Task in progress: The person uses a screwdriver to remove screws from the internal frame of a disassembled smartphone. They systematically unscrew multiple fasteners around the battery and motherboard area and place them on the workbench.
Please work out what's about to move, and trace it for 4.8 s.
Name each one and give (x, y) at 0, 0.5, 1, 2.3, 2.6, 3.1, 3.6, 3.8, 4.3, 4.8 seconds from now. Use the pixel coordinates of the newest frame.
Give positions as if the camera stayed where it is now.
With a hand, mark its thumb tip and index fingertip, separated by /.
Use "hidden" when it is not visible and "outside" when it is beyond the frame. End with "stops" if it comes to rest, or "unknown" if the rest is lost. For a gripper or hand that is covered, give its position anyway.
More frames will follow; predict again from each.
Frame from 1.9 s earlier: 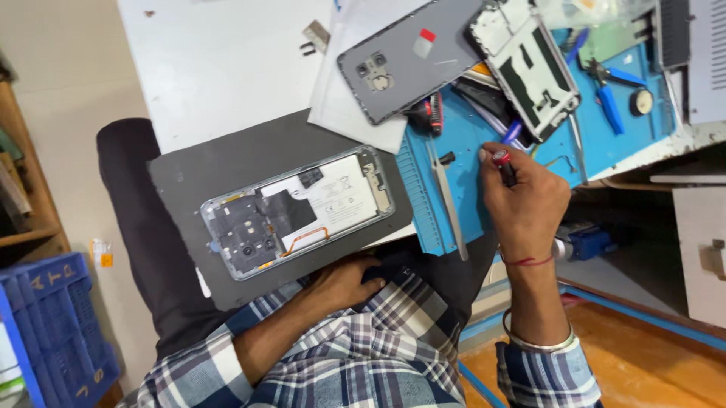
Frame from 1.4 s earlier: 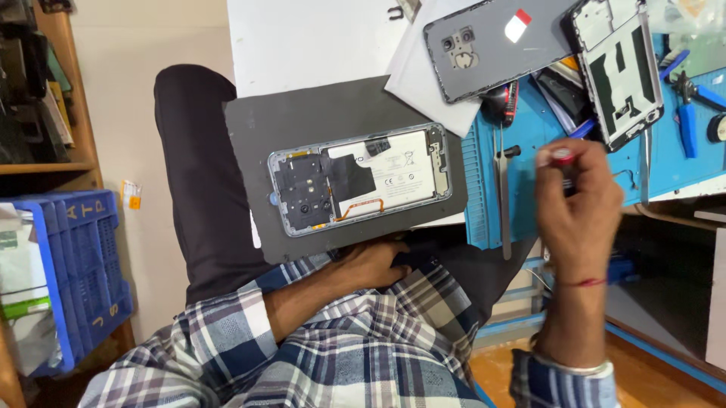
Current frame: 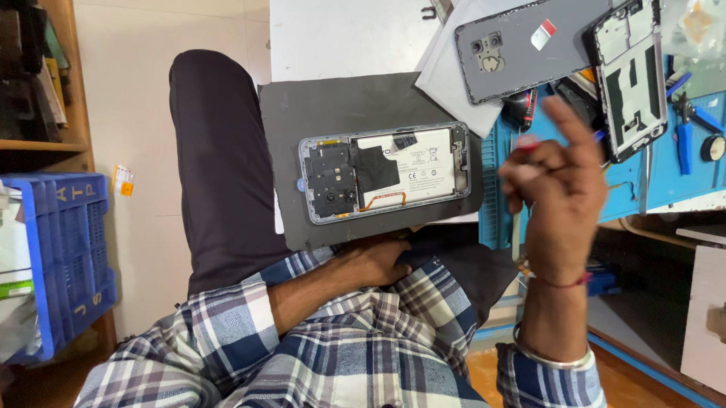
grey precision screwdriver with red cap: (523, 159) (531, 175) (543, 157) (530, 170) (528, 169) (536, 162) (558, 171) (503, 161) (483, 162) (495, 163)
right hand: (524, 173)/(546, 114) (524, 177)/(608, 173) (505, 159)/(625, 163) (488, 167)/(613, 196) (484, 163)/(606, 193) (490, 157)/(609, 187) (523, 168)/(568, 128) (477, 156)/(487, 138) (470, 158)/(475, 141) (475, 152)/(481, 147)

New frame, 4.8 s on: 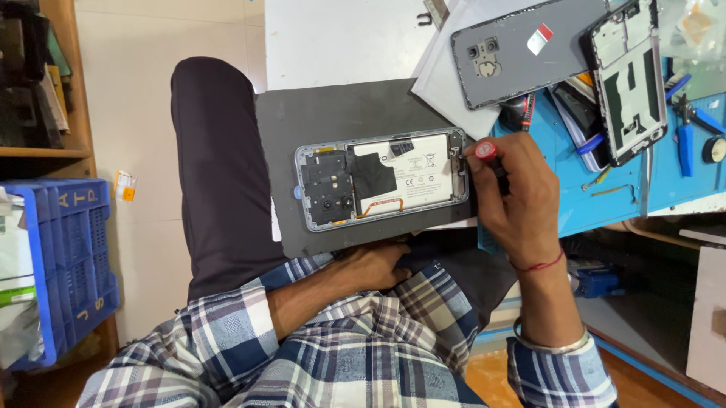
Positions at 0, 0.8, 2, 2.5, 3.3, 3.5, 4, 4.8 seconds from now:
grey precision screwdriver with red cap: (496, 167) (490, 174) (526, 144) (526, 167) (534, 158) (533, 156) (527, 156) (520, 151)
right hand: (475, 156)/(481, 151) (480, 164)/(475, 154) (522, 161)/(543, 99) (501, 171)/(605, 168) (495, 159)/(617, 173) (493, 158)/(616, 166) (533, 143)/(582, 126) (498, 166)/(533, 136)

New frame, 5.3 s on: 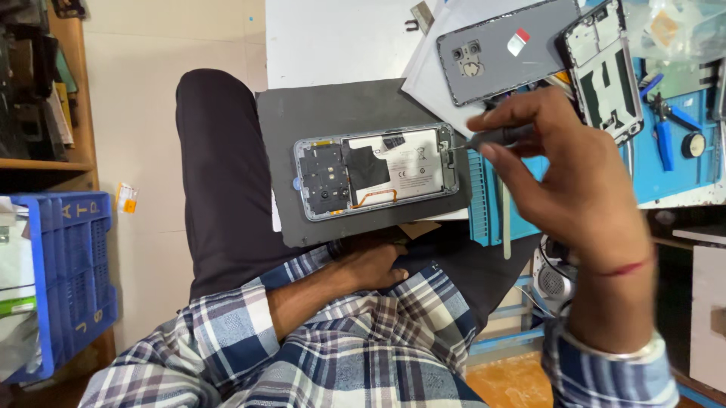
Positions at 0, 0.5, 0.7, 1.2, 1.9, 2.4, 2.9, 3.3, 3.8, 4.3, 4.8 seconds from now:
grey precision screwdriver with red cap: (503, 137) (503, 131) (500, 126) (503, 128) (565, 182) (548, 172) (484, 187) (475, 187) (477, 188) (522, 178) (505, 155)
right hand: (474, 148)/(498, 117) (469, 131)/(499, 107) (462, 133)/(517, 102) (478, 140)/(511, 116) (541, 164)/(547, 157) (537, 164)/(546, 158) (460, 169)/(468, 167) (453, 165)/(459, 162) (455, 168)/(461, 162) (534, 164)/(555, 127) (483, 167)/(557, 154)

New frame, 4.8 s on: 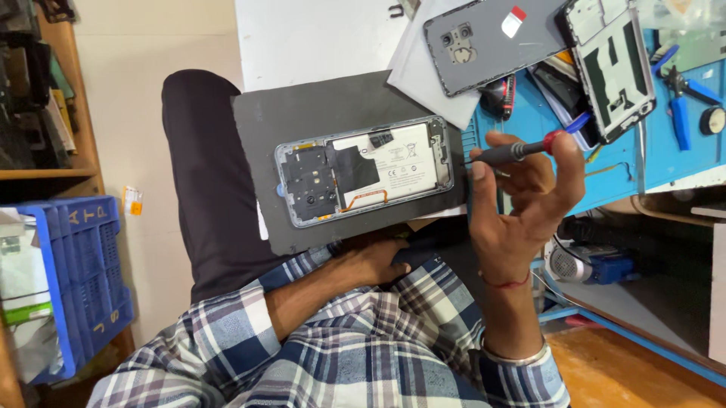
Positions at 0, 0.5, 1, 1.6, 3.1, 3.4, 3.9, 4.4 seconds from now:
grey precision screwdriver with red cap: (508, 152) (522, 141) (521, 141) (520, 147) (486, 180) (485, 177) (499, 169) (496, 167)
right hand: (486, 164)/(565, 149) (490, 149)/(606, 137) (491, 150)/(605, 139) (488, 156)/(602, 147) (461, 176)/(532, 202) (459, 175)/(541, 196) (470, 157)/(596, 171) (467, 166)/(561, 172)

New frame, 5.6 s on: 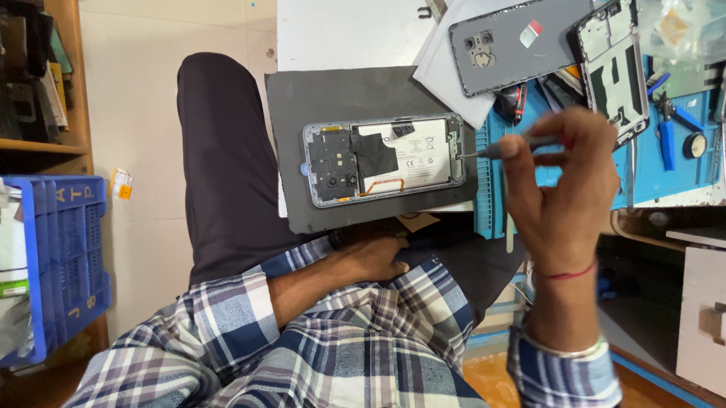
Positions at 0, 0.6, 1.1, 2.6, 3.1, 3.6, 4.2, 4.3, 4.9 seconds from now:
grey precision screwdriver with red cap: (516, 147) (521, 143) (512, 141) (527, 154) (571, 173) (562, 159) (572, 143) (565, 137) (578, 154)
right hand: (500, 138)/(545, 129) (493, 130)/(544, 113) (497, 131)/(546, 119) (498, 159)/(538, 99) (547, 171)/(688, 146) (551, 154)/(566, 115) (560, 126)/(562, 118) (552, 125)/(556, 113) (550, 149)/(554, 145)

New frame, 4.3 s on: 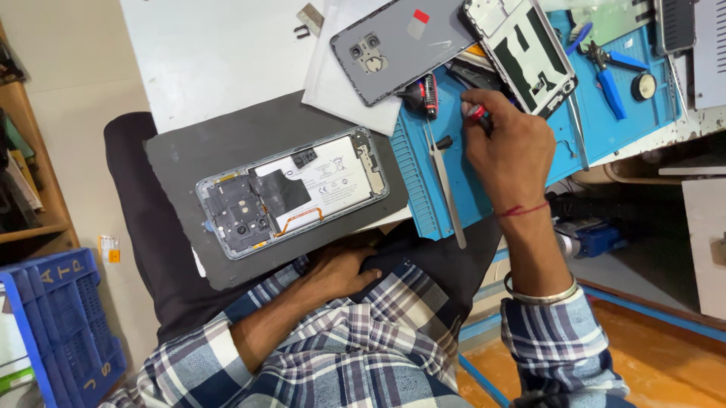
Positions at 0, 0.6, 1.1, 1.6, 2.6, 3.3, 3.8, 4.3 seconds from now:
grey precision screwdriver with red cap: (483, 120) (501, 134) (499, 158) (408, 206) (438, 204) (442, 172) (434, 177) (435, 181)
right hand: (468, 111)/(469, 99) (473, 135)/(478, 129) (471, 140)/(483, 146) (382, 195)/(382, 189) (438, 194)/(447, 151) (417, 182)/(521, 165) (407, 187)/(504, 173) (408, 189)/(509, 180)

